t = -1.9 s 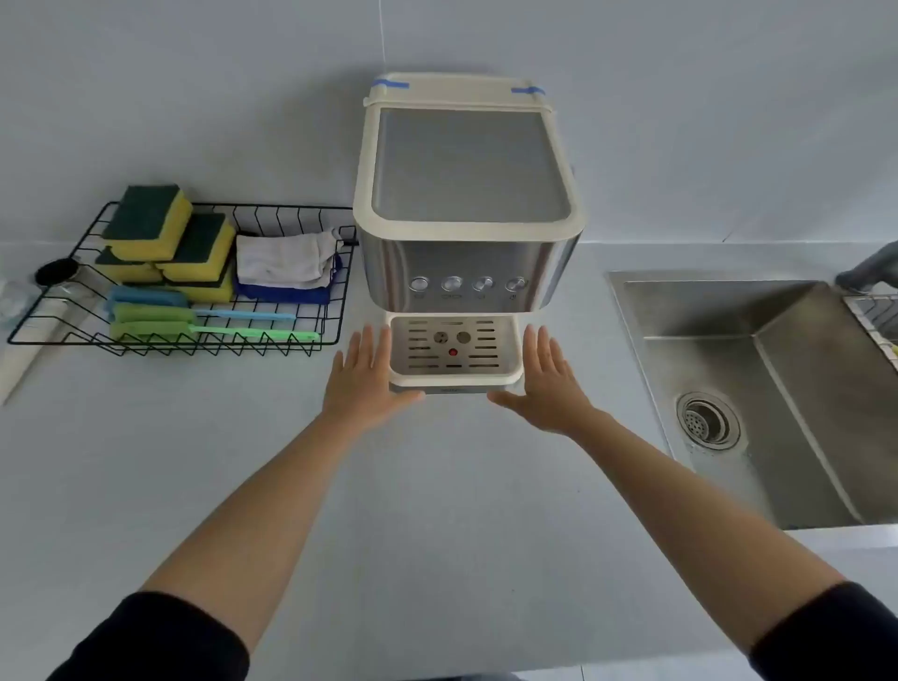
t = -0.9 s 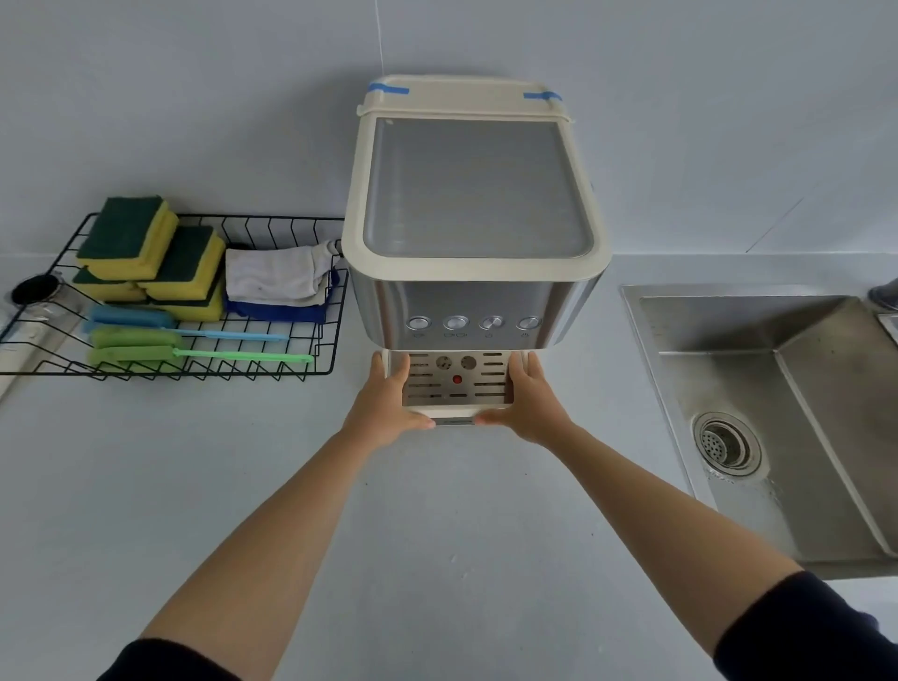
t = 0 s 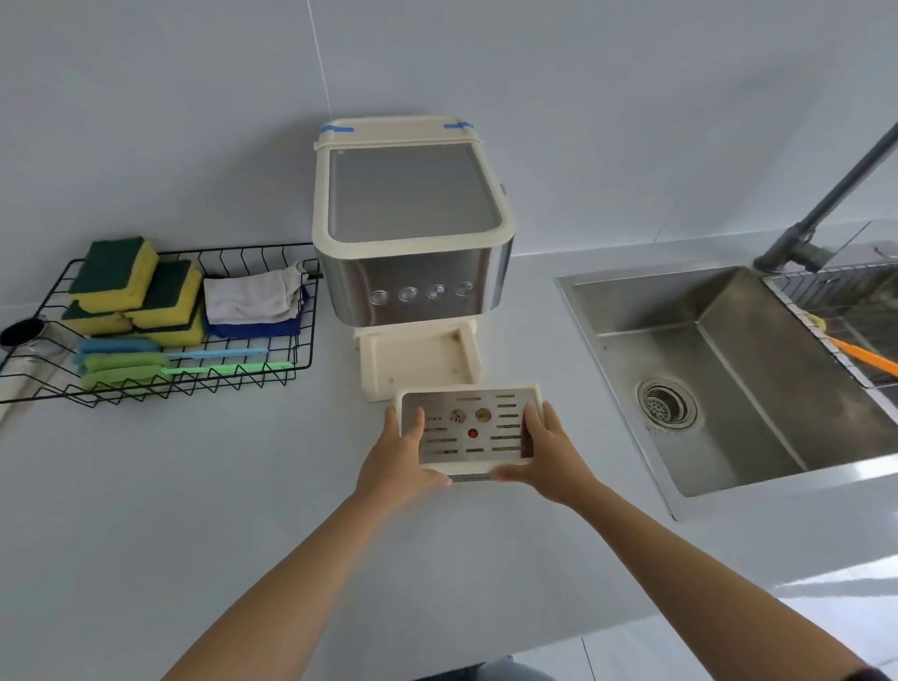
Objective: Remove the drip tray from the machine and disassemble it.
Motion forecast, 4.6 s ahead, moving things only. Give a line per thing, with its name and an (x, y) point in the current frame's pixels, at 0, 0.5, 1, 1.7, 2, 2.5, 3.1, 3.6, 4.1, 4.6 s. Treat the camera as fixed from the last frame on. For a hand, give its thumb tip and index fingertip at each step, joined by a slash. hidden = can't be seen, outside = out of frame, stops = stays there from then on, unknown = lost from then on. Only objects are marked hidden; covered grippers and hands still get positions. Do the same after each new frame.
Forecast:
cream plastic drip tray: (470, 433) (550, 465) (578, 489) stops
slotted metal drip grate: (470, 425) (550, 459) (578, 485) (579, 486) (577, 486) (573, 431) (552, 390) stops
left hand: (453, 476)/(418, 399) (538, 513)/(491, 434) (569, 545)/(513, 466) (576, 512)/(554, 462) (572, 513)/(553, 472) (570, 465)/(552, 416) (547, 416)/(534, 384) (542, 419)/(533, 377) (560, 442)/(520, 386) (582, 554)/(492, 460)
right hand: (488, 469)/(511, 400) (571, 503)/(593, 432) (608, 524)/(623, 443) (605, 520)/(576, 469) (603, 523)/(574, 471) (598, 462)/(576, 418) (573, 416)/(556, 385) (567, 416)/(549, 377) (595, 417)/(595, 360) (616, 534)/(626, 428)

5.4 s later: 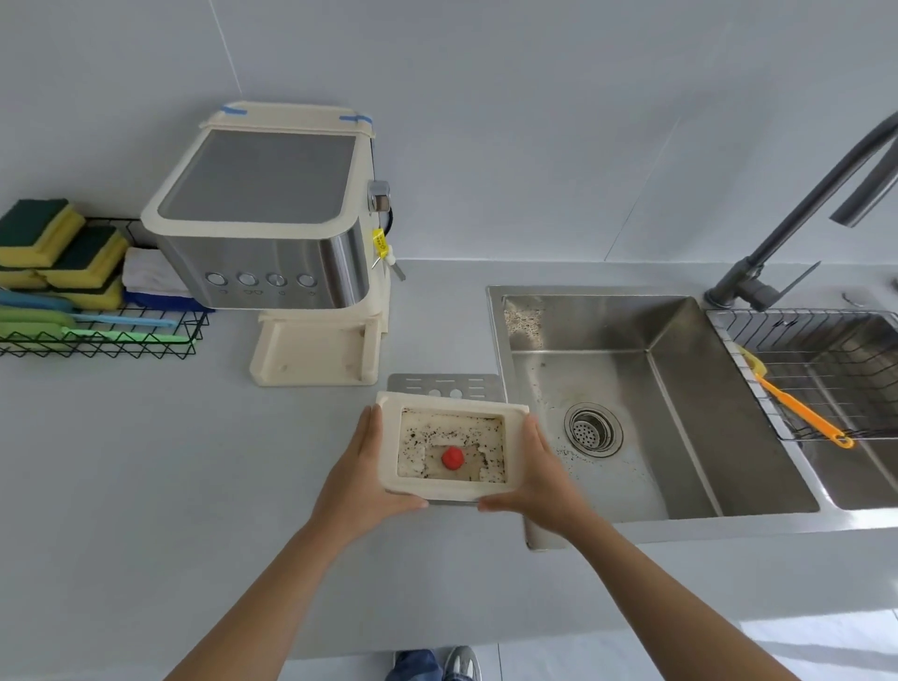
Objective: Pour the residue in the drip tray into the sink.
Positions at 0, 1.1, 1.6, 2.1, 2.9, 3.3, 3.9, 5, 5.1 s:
cream plastic drip tray: (452, 449) (646, 368) (680, 372) (667, 369) (645, 365) (641, 372) (654, 385) (660, 411) (665, 394)
left hand: (428, 504)/(398, 402) (652, 410)/(610, 334) (694, 411)/(643, 337) (677, 394)/(637, 323) (642, 343)/(579, 315) (648, 337)/(589, 343) (653, 352)/(615, 371) (658, 372)/(615, 390) (661, 358)/(626, 383)
right hand: (473, 507)/(508, 415) (683, 404)/(680, 342) (725, 408)/(707, 348) (706, 404)/(684, 358) (677, 356)/(699, 373) (673, 354)/(667, 389) (680, 360)/(686, 392) (686, 386)/(685, 423) (691, 372)/(705, 409)

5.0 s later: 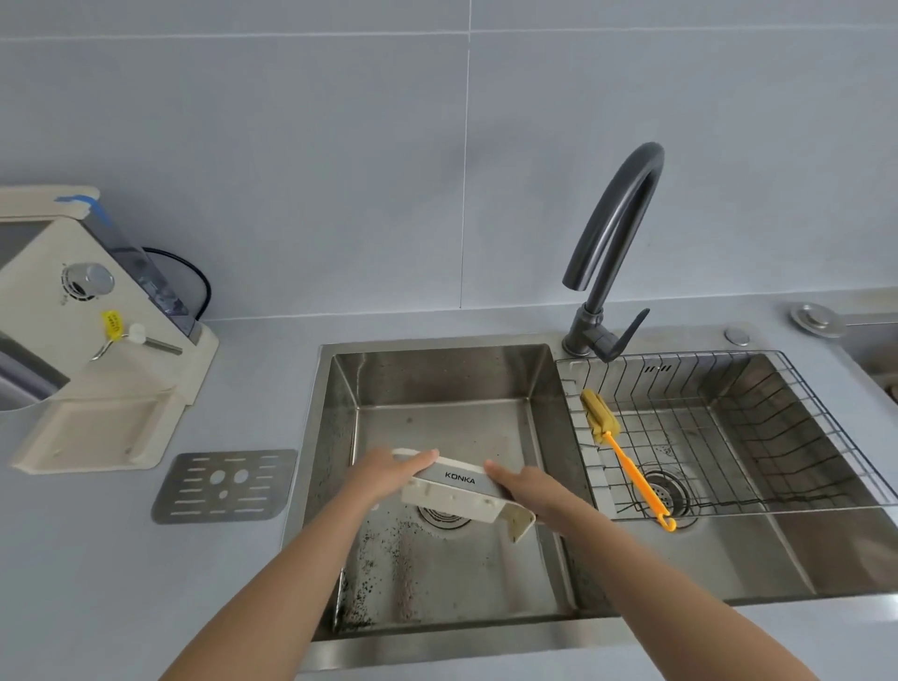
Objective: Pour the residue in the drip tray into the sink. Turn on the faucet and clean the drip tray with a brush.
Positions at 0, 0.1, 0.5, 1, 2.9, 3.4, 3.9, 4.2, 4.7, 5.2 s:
cream plastic drip tray: (462, 489) (460, 471) (453, 458) (456, 394) (523, 391) (516, 392) (512, 399) (511, 401) (506, 413) (492, 417)
yellow sponge brush with orange handle: (623, 458) (623, 458) (623, 458) (623, 458) (623, 458) (623, 458) (623, 458) (623, 458) (622, 457) (648, 424)
left hand: (439, 450)/(410, 467) (438, 434)/(407, 462) (435, 434)/(401, 436) (441, 417)/(391, 348) (469, 378)/(469, 383) (459, 379)/(462, 384) (454, 383)/(457, 389) (454, 385)/(457, 391) (450, 393)/(455, 396) (433, 398)/(439, 398)
right hand: (481, 461)/(490, 503) (485, 446)/(502, 488) (479, 440)/(499, 472) (520, 392)/(518, 407) unknown

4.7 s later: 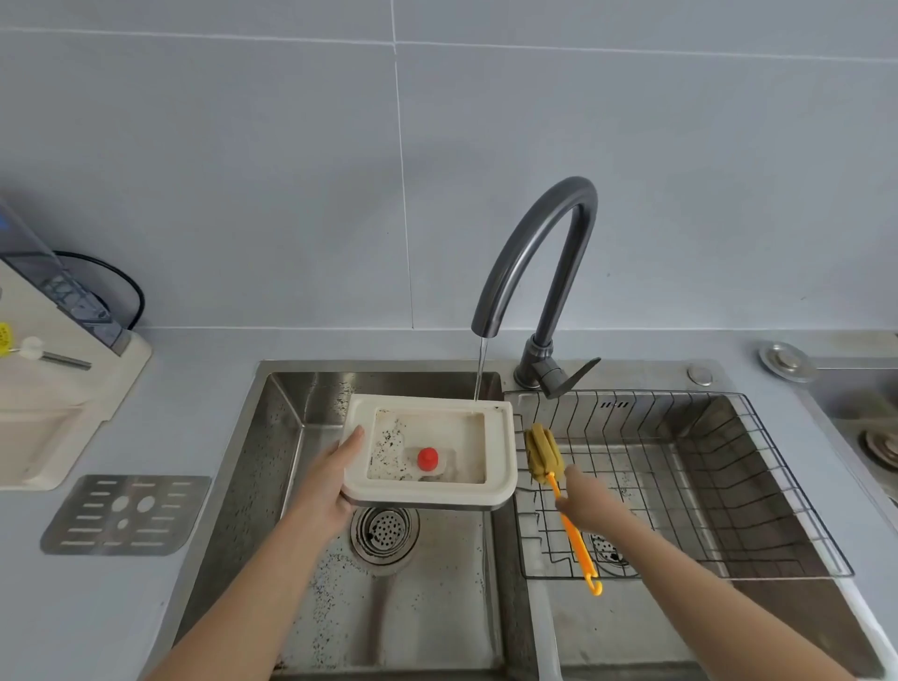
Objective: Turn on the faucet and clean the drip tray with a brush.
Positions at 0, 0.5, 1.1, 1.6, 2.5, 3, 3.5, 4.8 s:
cream plastic drip tray: (429, 452) (414, 455) (416, 447) (428, 438) (504, 439) (524, 441) (496, 435) (431, 407)
yellow sponge brush with orange handle: (560, 501) (583, 472) (535, 473) (544, 478) (544, 454) (534, 452) (506, 441) (498, 421)
left hand: (368, 428)/(376, 431) (349, 433)/(360, 431) (352, 423)/(360, 421) (369, 419)/(377, 421) (442, 418)/(449, 418) (462, 416)/(465, 417) (430, 404)/(445, 402) (373, 381)/(377, 370)
right hand: (560, 497)/(565, 481) (607, 506)/(588, 489) (585, 522)/(550, 477) (603, 522)/(562, 483) (600, 507)/(564, 442) (589, 504)/(548, 441) (573, 460)/(512, 422) (569, 408)/(499, 399)

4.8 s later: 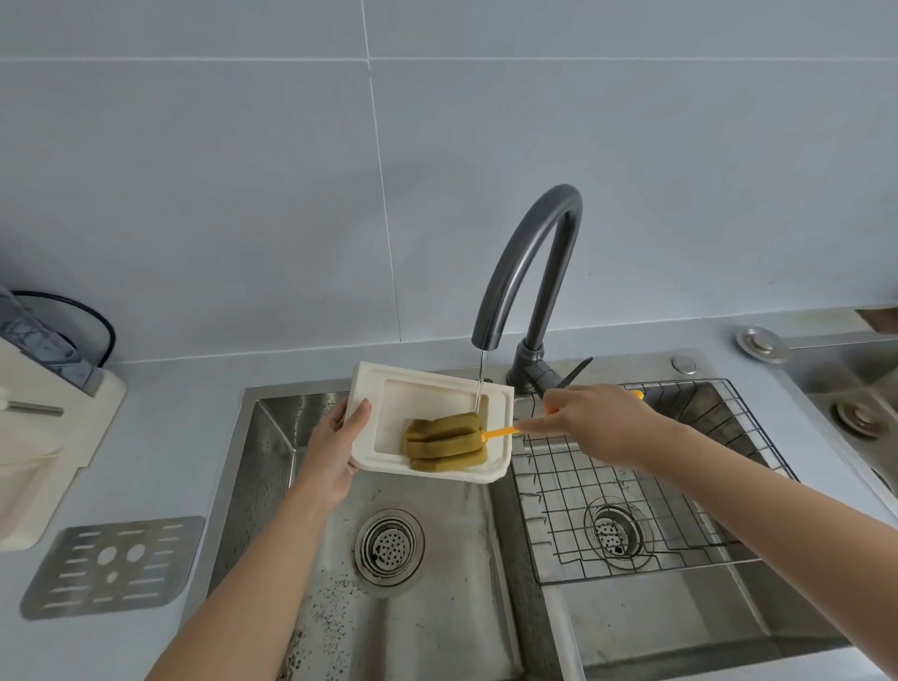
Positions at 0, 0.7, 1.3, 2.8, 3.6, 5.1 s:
cream plastic drip tray: (431, 423) (424, 421) (456, 421) (497, 411) (466, 390) (447, 386)
yellow sponge brush with orange handle: (502, 431) (537, 438) (557, 433) (554, 419) (537, 424) (563, 401)
left hand: (370, 402)/(373, 390) (366, 403)/(366, 392) (402, 403)/(398, 388) (441, 389)/(441, 379) (409, 371)/(405, 364) (397, 366)/(387, 359)
right hand: (570, 412)/(500, 408) (601, 422)/(535, 415) (611, 435)/(568, 414) (611, 405)/(555, 393) (602, 422)/(539, 397) (646, 400)/(567, 378)

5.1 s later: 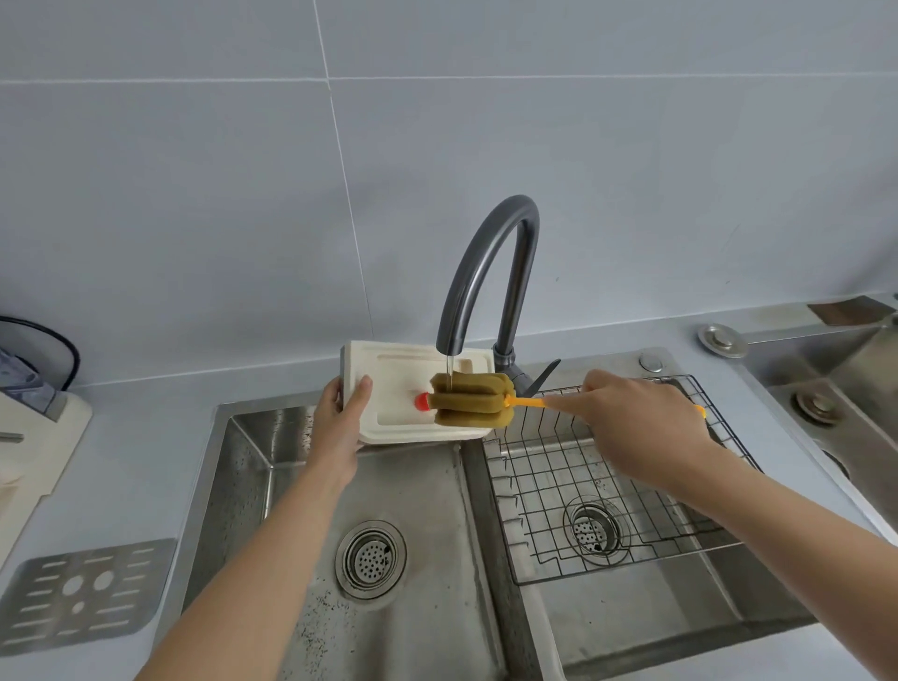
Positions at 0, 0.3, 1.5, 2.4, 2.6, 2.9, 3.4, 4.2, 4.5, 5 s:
cream plastic drip tray: (418, 393) (469, 392) (412, 397) (348, 436) (352, 434) (371, 437) (402, 439) (406, 437) (407, 441) (409, 445)
yellow sponge brush with orange handle: (528, 402) (541, 406) (564, 413) (524, 440) (565, 449) (589, 478) (537, 491) (542, 502) stops
left hand: (368, 376)/(358, 369) (418, 373)/(409, 365) (354, 384)/(350, 377) (277, 432)/(285, 420) (281, 433)/(288, 422) (298, 433)/(311, 425) (328, 429)/(342, 426) (334, 425)/(347, 423) (335, 430)/(348, 431) (339, 433)/(349, 436)
right hand: (604, 397)/(531, 380) (616, 407)/(543, 379) (622, 417)/(568, 394) (589, 448)/(529, 422) (609, 470)/(574, 444) (618, 507)/(595, 485) (548, 514)/(542, 499) (518, 352)/(550, 355) (510, 354)/(550, 357) (506, 347)/(542, 348)

